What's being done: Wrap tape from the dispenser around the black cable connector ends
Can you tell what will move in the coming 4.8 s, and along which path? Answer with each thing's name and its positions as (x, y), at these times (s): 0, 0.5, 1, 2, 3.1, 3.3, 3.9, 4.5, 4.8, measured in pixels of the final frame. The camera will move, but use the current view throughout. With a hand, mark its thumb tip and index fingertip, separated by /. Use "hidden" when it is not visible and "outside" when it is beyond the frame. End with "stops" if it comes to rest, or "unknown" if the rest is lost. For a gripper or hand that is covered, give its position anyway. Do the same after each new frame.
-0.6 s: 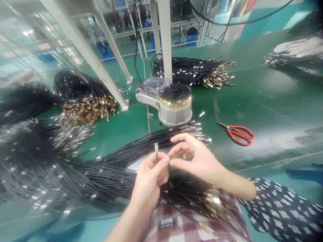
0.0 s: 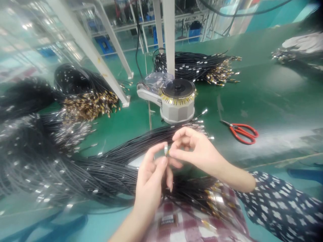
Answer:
black cable with connector: (166, 149) (167, 149) (167, 150) (166, 151) (168, 150) (169, 151) (190, 157) hidden hidden
left hand: (166, 157)/(165, 146) (168, 158)/(166, 148) (168, 159)/(166, 148) (170, 159)/(166, 163) (172, 159)/(170, 161) (172, 161)/(169, 164) (162, 151)/(164, 145) (150, 144)/(155, 144) (148, 144)/(149, 142)
right hand: (171, 153)/(176, 142) (170, 154)/(177, 143) (170, 154)/(176, 143) (170, 154)/(174, 144) (170, 153)/(183, 145) (170, 155)/(181, 144) (190, 149)/(187, 148) (195, 187)/(188, 187) (193, 184)/(186, 182)

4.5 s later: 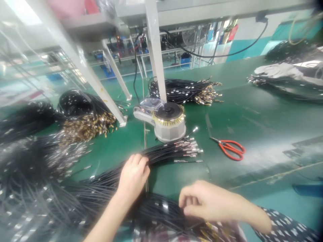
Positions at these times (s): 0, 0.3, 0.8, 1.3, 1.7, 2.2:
bunch of black cables with connectors: (169, 152) (169, 150) (174, 148) (163, 175) (157, 163) (158, 167)
left hand: (145, 164)/(149, 164) (142, 165)/(144, 163) (140, 165)/(141, 160) (157, 212)/(160, 187) (167, 169)/(171, 169) (190, 206)/(176, 174)
right hand: (189, 212)/(182, 212) (187, 208)/(179, 206) (166, 175)/(166, 164) (157, 209)/(162, 198) (158, 182)/(162, 193) (173, 171)/(173, 185)

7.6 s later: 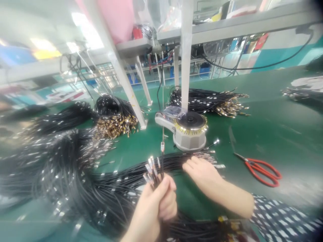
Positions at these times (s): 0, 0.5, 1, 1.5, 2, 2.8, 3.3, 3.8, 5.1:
bunch of black cables with connectors: (155, 175) (162, 171) (167, 173) (170, 176) (162, 173) (155, 166) (172, 175) (176, 178) (169, 178)
left hand: (168, 175)/(172, 189) (175, 172)/(176, 170) (178, 174)/(179, 182) (182, 177)/(182, 189) (175, 172)/(177, 182) (174, 167)/(173, 172) (184, 181)/(185, 174) (193, 192)/(193, 194) (179, 175)/(189, 187)
right hand: (190, 170)/(186, 171) (179, 202)/(178, 203) (198, 174)/(190, 167) (181, 166)/(179, 156) (184, 185)/(185, 185) (182, 210)/(182, 202) (183, 185)/(187, 187) (184, 161)/(181, 165) (178, 161)/(187, 171)

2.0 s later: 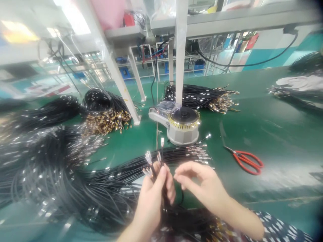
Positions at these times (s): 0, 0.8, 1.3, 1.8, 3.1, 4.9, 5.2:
bunch of black cables with connectors: (154, 168) (148, 162) (164, 170) (169, 172) (161, 172) hidden (160, 166)
piece of yellow tape: hidden hidden hidden hidden hidden (196, 113) (200, 103)
left hand: (168, 166)/(169, 176) (166, 161)/(165, 167) (176, 174)/(178, 168) (185, 184)/(184, 186) (172, 169)/(182, 180) unknown
right hand: (176, 179)/(177, 178) (175, 202)/(175, 195) (175, 179)/(179, 180) (176, 155)/(173, 159) (171, 155)/(179, 165) (197, 107)/(197, 106) (201, 106)/(202, 104)

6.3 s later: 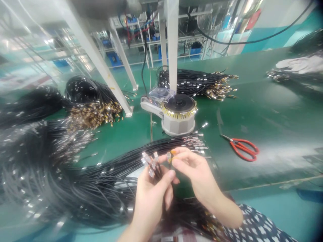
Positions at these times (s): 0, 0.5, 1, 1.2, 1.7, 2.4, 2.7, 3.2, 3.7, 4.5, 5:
bunch of black cables with connectors: (152, 166) (153, 166) (152, 160) (152, 159) (154, 159) (153, 158) (152, 157) (152, 157) (155, 157) (157, 159) (168, 158)
piece of yellow tape: (171, 158) (170, 158) (173, 159) (170, 159) (169, 161) (168, 160) (167, 160) (168, 161) (169, 161) (164, 164) hidden
piece of yellow tape: (173, 153) (172, 152) (174, 152) hidden hidden hidden (173, 151) (172, 151) (171, 149) (170, 147) (176, 146)
left hand: (174, 170)/(167, 158) (172, 167)/(168, 160) (169, 160)/(167, 159) (172, 164)/(164, 167) (171, 165)/(170, 172) (171, 164)/(168, 168) (171, 164)/(168, 170) (171, 164)/(167, 167) (172, 164)/(170, 172) (166, 167)/(165, 179) (181, 166)/(181, 169)
right hand: (173, 162)/(176, 166) (171, 161)/(174, 166) (175, 160)/(175, 169) (174, 160)/(174, 167) (172, 161)/(173, 168) (171, 161)/(174, 174) (180, 156)/(172, 153) (173, 158)/(175, 166) (169, 160)/(173, 168) (172, 156)/(169, 160) (185, 147)/(182, 144)

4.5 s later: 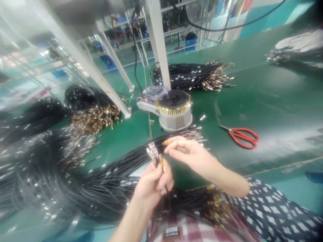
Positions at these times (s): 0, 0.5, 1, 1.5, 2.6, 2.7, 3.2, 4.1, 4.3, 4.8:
bunch of black cables with connectors: (154, 155) (165, 154) (152, 153) (154, 156) (154, 157) (154, 157) (156, 158) (154, 158) (154, 156) (153, 155)
piece of yellow tape: (166, 143) (171, 141) (177, 139) hidden (171, 156) stops
left hand: (162, 162)/(163, 174) (178, 160)/(179, 163) (166, 155)/(168, 158) (175, 161)/(171, 163) (173, 162)/(167, 157) (173, 162)/(167, 155) (174, 164)/(168, 154) (171, 160)/(170, 155) (173, 162)/(166, 163) (172, 161)/(166, 164)
right hand: (168, 152)/(166, 155) (180, 142)/(177, 139) (177, 151)/(180, 154) (188, 157)/(178, 155) (173, 159)/(182, 154) (172, 159)/(182, 155) (171, 157)/(181, 154) (171, 157)/(182, 156) (172, 158)/(182, 157) (173, 154)/(170, 155)

